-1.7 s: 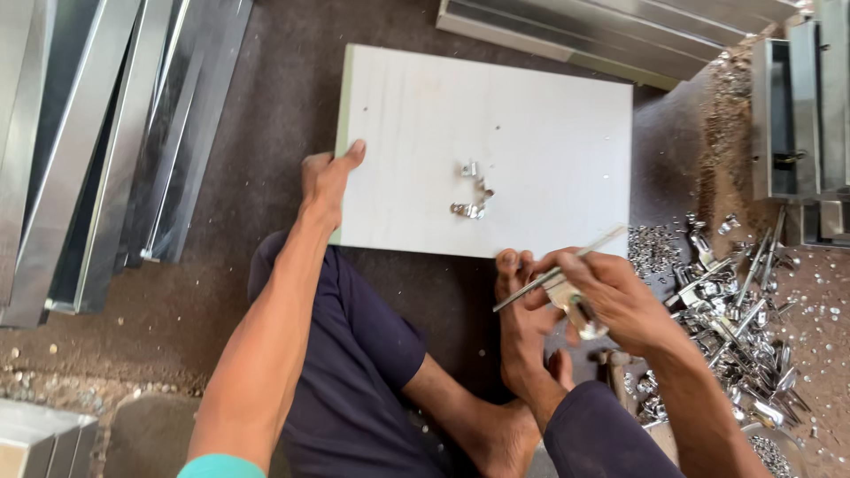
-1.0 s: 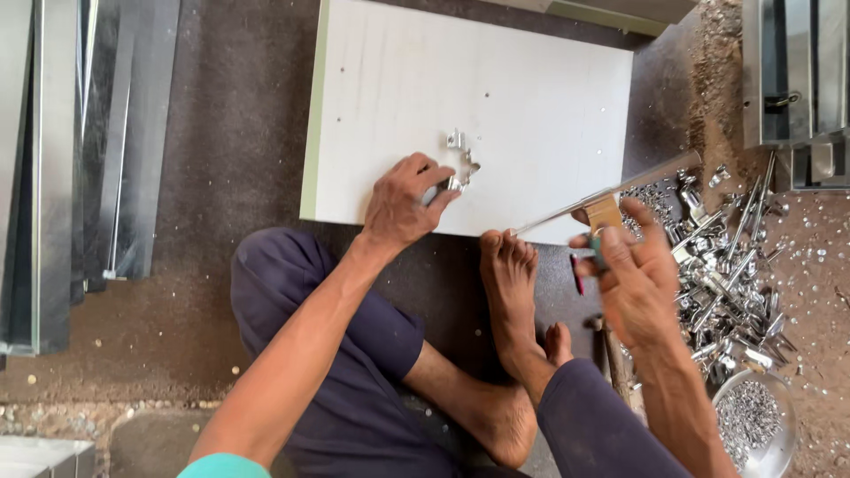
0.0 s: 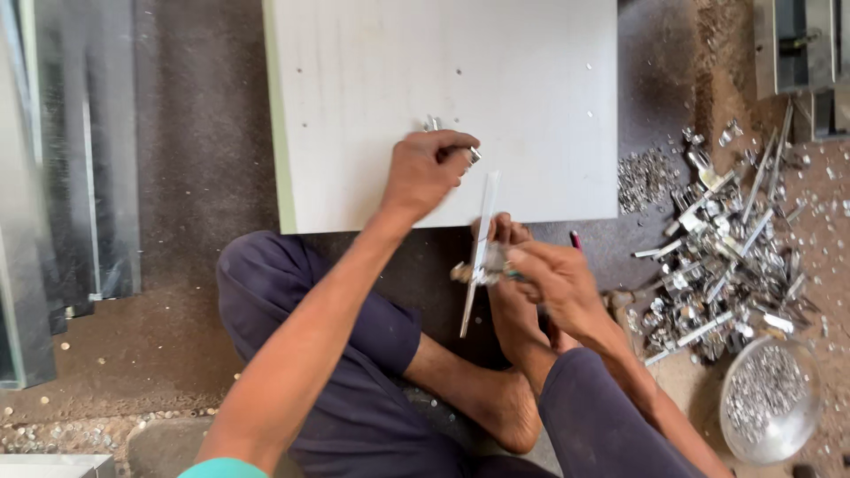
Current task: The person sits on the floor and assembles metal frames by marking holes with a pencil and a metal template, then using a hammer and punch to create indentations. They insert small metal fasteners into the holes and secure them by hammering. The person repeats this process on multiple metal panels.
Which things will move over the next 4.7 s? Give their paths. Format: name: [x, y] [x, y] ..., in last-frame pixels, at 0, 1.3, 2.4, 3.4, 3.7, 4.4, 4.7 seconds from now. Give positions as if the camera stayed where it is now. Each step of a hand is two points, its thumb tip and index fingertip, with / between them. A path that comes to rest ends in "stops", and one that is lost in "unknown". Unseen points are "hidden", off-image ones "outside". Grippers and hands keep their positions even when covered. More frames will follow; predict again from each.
steel latch bolt with hasp: [481, 260] [476, 184] [463, 192] stops
small steel guide bracket: [471, 274] [463, 204] [460, 211] [458, 210] [455, 212] [450, 215] [447, 216]
small steel guide bracket: [471, 153] [478, 171] [458, 177] [456, 144] stops
pink marking pen: [575, 240] [575, 240] [575, 240] [575, 240] [545, 221] [473, 218] [461, 221]
left hand: [464, 155]/[473, 146] [443, 237]/[443, 211] [453, 222]/[451, 207] [460, 202]/[452, 118] stops
right hand: [518, 250]/[510, 255] [503, 197]/[496, 187] [498, 216]/[479, 184] [585, 264]/[598, 249] [535, 228]/[538, 215] [471, 225]/[468, 209] [460, 224]/[455, 210]

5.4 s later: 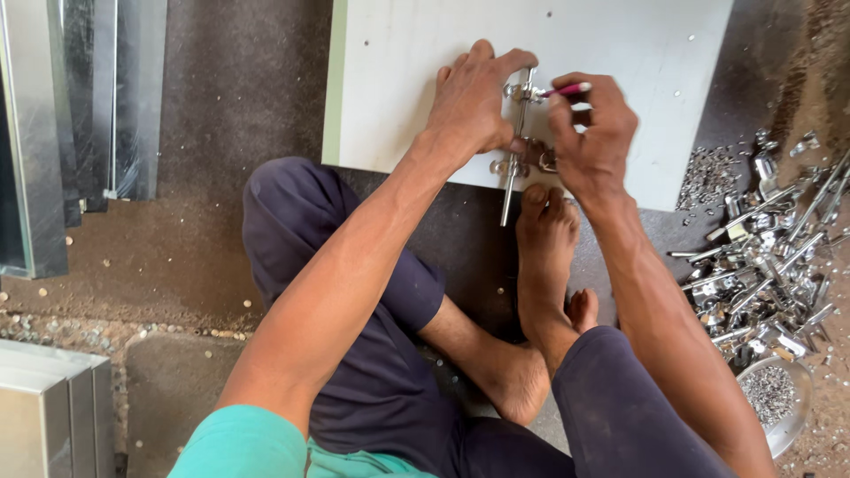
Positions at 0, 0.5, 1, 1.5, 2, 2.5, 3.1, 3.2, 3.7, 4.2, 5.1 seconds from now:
white metal panel with green edge: [529, 56] [529, 56] [529, 56] [529, 56] [529, 56] [529, 56] [529, 56] [529, 56] [529, 56] [529, 56] [594, 88]
steel latch bolt with hasp: [522, 147] [518, 150] [513, 150] [515, 150] [517, 143] [516, 138] [516, 138] [516, 138] [516, 153] [269, 41] [292, 96]
small steel guide bracket: [507, 167] [505, 170] [499, 168] [511, 169] [538, 163] hidden hidden hidden hidden hidden [309, 119]
small steel guide bracket: [525, 93] [519, 96] [517, 94] [527, 93] [557, 88] hidden hidden hidden [540, 98] outside [293, 45]
small steel latch staple: hidden hidden hidden hidden [561, 158] [570, 146] [567, 147] [568, 146] [692, 322] stops
pink marking pen: [568, 90] [548, 88] [603, 103] [595, 174] [656, 172] [608, 159] [597, 145] [593, 143] [613, 256] [622, 270] [646, 313]
left hand: [518, 152]/[532, 65] [505, 123]/[528, 52] [511, 154]/[511, 56] [518, 146]/[505, 76] [544, 161]/[548, 139] [550, 169]/[551, 148] [548, 168]/[547, 149] [546, 165]/[546, 148] [531, 146]/[511, 77] [252, 1]/outside [475, 132]/[478, 137]
right hand: [559, 93]/[562, 83] [538, 93]/[538, 79] [580, 104]/[588, 100] [592, 166]/[573, 170] [640, 173]/[637, 164] [583, 168]/[591, 154] [577, 156]/[582, 143] [574, 156]/[580, 142] [603, 269]/[620, 243] [609, 208]/[619, 207] [730, 205]/[716, 218]

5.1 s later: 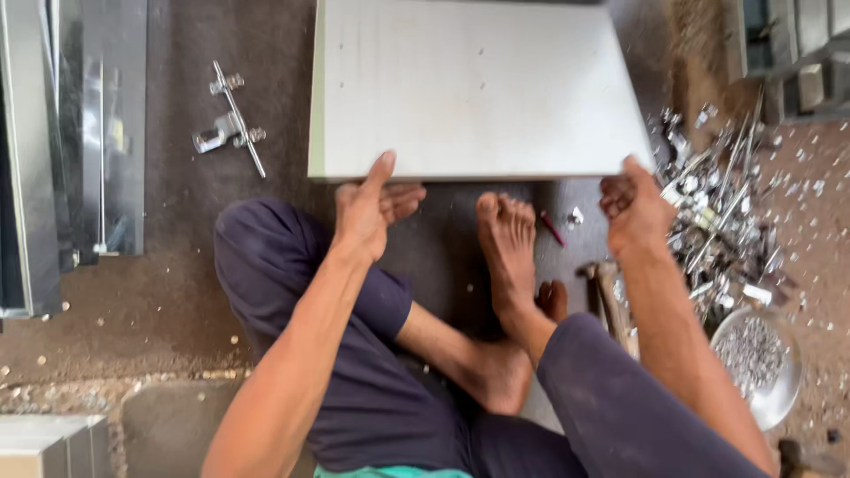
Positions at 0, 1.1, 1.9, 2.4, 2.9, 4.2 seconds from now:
white metal panel with green edge: [475, 86] [472, 111] stops
wooden-handled hammer: [612, 308] [582, 319] [583, 242] [548, 230] [593, 237] [578, 226]
round-headed steel punch: hidden hidden [470, 170] [471, 175] [492, 172] [510, 134]
left hand: [386, 140]/[396, 145] [449, 278]/[440, 277] [472, 179]/[473, 167] [470, 182]/[465, 171] [496, 183]/[491, 173] [514, 150]/[515, 133]
right hand: [628, 155]/[621, 169] [459, 221]/[458, 205] [604, 313]/[598, 302] [575, 293]/[571, 268] [611, 308]/[602, 302] [589, 287]/[588, 278]

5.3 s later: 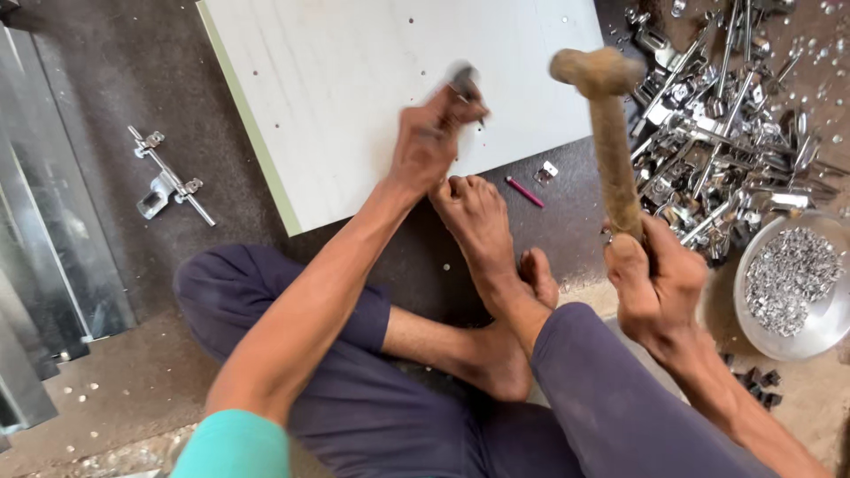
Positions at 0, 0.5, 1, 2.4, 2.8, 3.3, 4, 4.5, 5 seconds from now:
wooden-handled hammer: [612, 153] [689, 156] [600, 132] [466, 153] [463, 155] [561, 96] [505, 122] [487, 129] [564, 269]
round-headed steel punch: [462, 86] [483, 109] [444, 99] [358, 62] [371, 62] [416, 77] [430, 73] [434, 77] [393, 215]
left hand: [471, 106]/[477, 84] [486, 122]/[477, 114] [453, 132]/[455, 112] [379, 80]/[380, 70] [395, 82]/[396, 66] [418, 96]/[411, 82] [430, 90]/[433, 78] [438, 89]/[440, 86] [396, 242]/[396, 231]
right hand: [621, 235]/[610, 225] [674, 245]/[657, 226] [610, 203]/[606, 207] [505, 205]/[513, 182] [506, 208]/[514, 190] [559, 194]/[556, 169] [539, 207]/[548, 183] [539, 200]/[541, 191] [598, 320]/[609, 294]

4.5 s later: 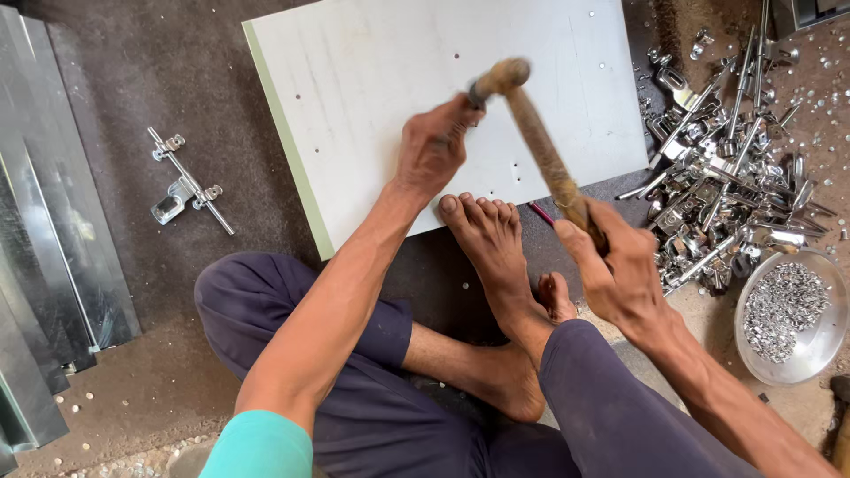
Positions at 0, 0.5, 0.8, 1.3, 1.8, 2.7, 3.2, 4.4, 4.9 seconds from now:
white metal panel with green edge: [452, 104] [452, 104] [473, 121] [409, 79] stops
steel latch bolt with hasp: [186, 186] [186, 186] [186, 186] [164, 212] [181, 186] [188, 204] stops
small steel guide bracket: [207, 197] [207, 197] [207, 197] hidden hidden [367, 273] [466, 231] [467, 238] [427, 168]
small steel guide bracket: [167, 147] [167, 147] [167, 147] [140, 172] [202, 143] stops
wooden-handled hammer: [541, 153] [584, 290] [557, 320] stops
round-headed steel punch: [475, 100] [425, 227] hidden hidden hidden hidden hidden hidden hidden
left hand: [478, 111]/[479, 108] [426, 253]/[426, 243] [373, 252]/[395, 248] [179, 219]/[77, 222] [217, 230]/[162, 183] [371, 293]/[359, 269] [470, 255]/[469, 239] [448, 259]/[454, 240] [405, 167]/[405, 161]
right hand: [573, 223]/[573, 215] [610, 343]/[621, 318] [605, 267]/[596, 265] [552, 221]/[547, 219] [621, 166]/[626, 146] [619, 169]/[620, 161] [643, 176]/[647, 165] [476, 239]/[473, 224] [442, 174]/[442, 165]

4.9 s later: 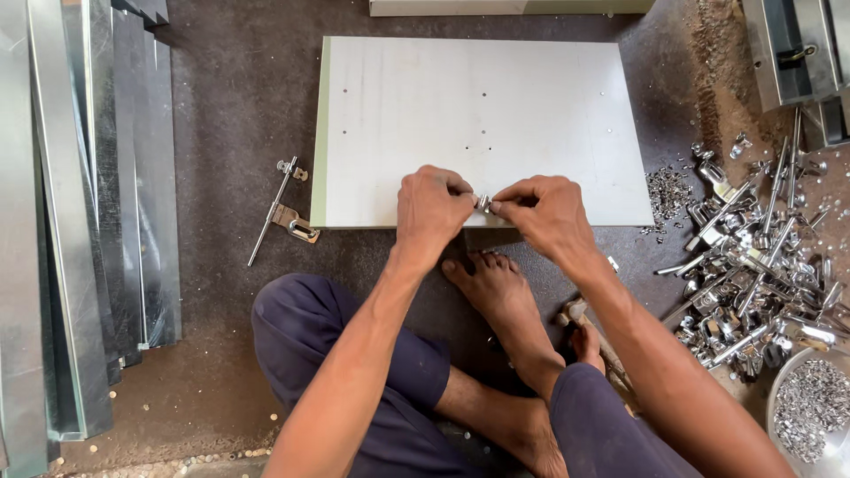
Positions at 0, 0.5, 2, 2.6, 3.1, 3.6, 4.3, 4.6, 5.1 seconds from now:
white metal panel with green edge: [478, 130] [478, 130] [503, 81] [455, 122] [452, 113] [446, 113] [474, 138] stops
dark steel anvil block: [491, 238] [491, 238] hidden hidden [479, 217] [499, 220] hidden hidden hidden
left hand: [468, 197]/[468, 194] [468, 200]/[468, 191] [422, 229]/[426, 218] [462, 191]/[473, 215] [435, 163]/[438, 172] [444, 158]/[445, 164] [483, 240]/[483, 241] [484, 238]/[480, 235] [474, 237]/[469, 229]
right hand: [499, 207]/[498, 200] [490, 199]/[493, 190] [524, 193]/[528, 193] [522, 213]/[483, 206] [465, 263]/[477, 183] [468, 181]/[494, 150] [566, 235]/[570, 232] [565, 233]/[569, 226] [570, 237]/[564, 238]

